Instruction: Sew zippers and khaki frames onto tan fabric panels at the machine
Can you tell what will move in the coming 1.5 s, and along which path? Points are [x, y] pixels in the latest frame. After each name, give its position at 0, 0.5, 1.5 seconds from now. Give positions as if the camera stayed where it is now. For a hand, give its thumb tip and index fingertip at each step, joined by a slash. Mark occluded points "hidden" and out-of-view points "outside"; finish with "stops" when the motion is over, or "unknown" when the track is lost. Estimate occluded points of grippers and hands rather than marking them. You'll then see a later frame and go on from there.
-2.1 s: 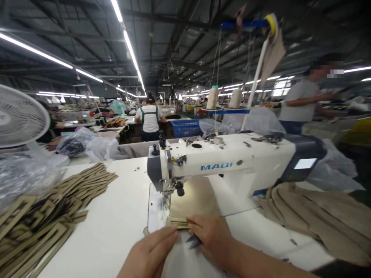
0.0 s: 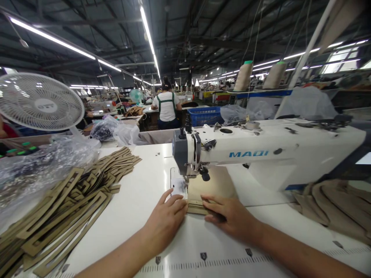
tan fabric panel with khaki zipper frame: [211, 190] [211, 191] [208, 181]
left hand: [185, 215]/[193, 209] [186, 208]/[191, 213] [184, 208]/[189, 196]

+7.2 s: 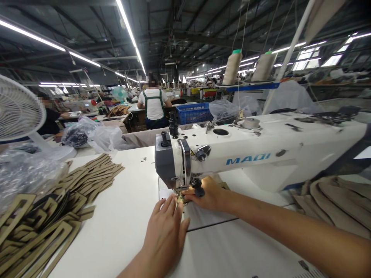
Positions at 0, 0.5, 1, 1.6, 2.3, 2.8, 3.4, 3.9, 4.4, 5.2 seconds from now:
tan fabric panel with khaki zipper frame: [217, 184] [216, 177] [216, 181] [210, 180] [227, 230] [224, 218] [220, 219] [195, 205] [221, 218] [216, 201]
metal thread snips: hidden hidden hidden hidden [196, 239] [194, 228] [209, 249] [207, 211] [199, 232] [192, 218]
left hand: [185, 218]/[186, 203] [186, 214]/[185, 201] [186, 215]/[186, 202] [182, 216]/[183, 203] [180, 229]/[188, 217] [182, 220]/[187, 212] [180, 254]/[192, 246] [187, 215]/[177, 224] [185, 254]/[190, 249] [182, 227]/[188, 221]

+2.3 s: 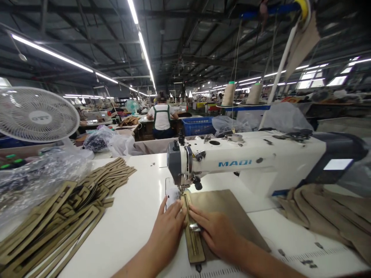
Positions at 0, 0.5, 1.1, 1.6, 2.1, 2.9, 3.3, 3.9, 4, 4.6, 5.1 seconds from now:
tan fabric panel with khaki zipper frame: [220, 220] [218, 211] [215, 210] [195, 196] [216, 210] [213, 198] [212, 196] [212, 196] [212, 195] [210, 193] [208, 192]
metal thread snips: [195, 227] [194, 218] [205, 233] [204, 200] [198, 221] [193, 212] [192, 199] [191, 196] [190, 195] [190, 204] [191, 215]
left hand: [183, 217]/[189, 209] [185, 211]/[189, 206] [182, 235]/[192, 231] [189, 204]/[181, 209] [186, 234]/[190, 232] [184, 216]/[189, 213] [183, 210]/[186, 210] [182, 209]/[185, 207] [182, 209]/[185, 207] [183, 210]/[186, 210] [183, 205]/[186, 209]
right hand: [204, 230]/[187, 210] [202, 221]/[187, 205] [201, 230]/[199, 236] [196, 208]/[198, 212] [201, 226]/[190, 216] [194, 210]/[185, 204] [190, 198]/[188, 200] [189, 195]/[190, 198] [188, 194]/[190, 198] [192, 202]/[188, 202] [196, 212]/[187, 210]

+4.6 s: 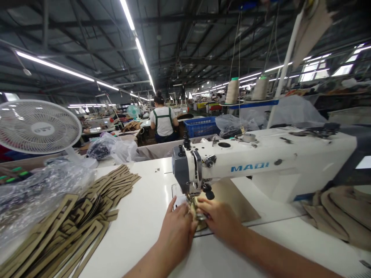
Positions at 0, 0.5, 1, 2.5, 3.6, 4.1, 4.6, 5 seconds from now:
tan fabric panel with khaki zipper frame: [223, 202] [221, 201] [218, 194] [223, 231] [235, 244] [232, 238] [228, 233] [230, 236]
metal thread snips: [201, 215] [204, 229] [200, 216] hidden hidden hidden hidden hidden
left hand: [194, 223]/[198, 223] [194, 217]/[198, 223] [189, 207]/[193, 213] [196, 228]/[197, 216] [197, 225]/[199, 217] stops
right hand: [204, 212]/[199, 213] [209, 225]/[199, 222] [206, 211]/[195, 207] [212, 243]/[206, 219] [199, 205]/[197, 205] [198, 202]/[200, 205] [198, 200]/[198, 202] [199, 200]/[198, 202]

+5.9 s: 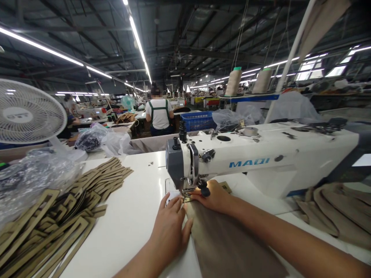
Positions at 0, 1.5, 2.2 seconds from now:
tan fabric panel with khaki zipper frame: [226, 236] [234, 266] outside
metal thread snips: hidden [258, 219] [306, 277]
left hand: [190, 218]/[192, 209] outside/[194, 262] outside

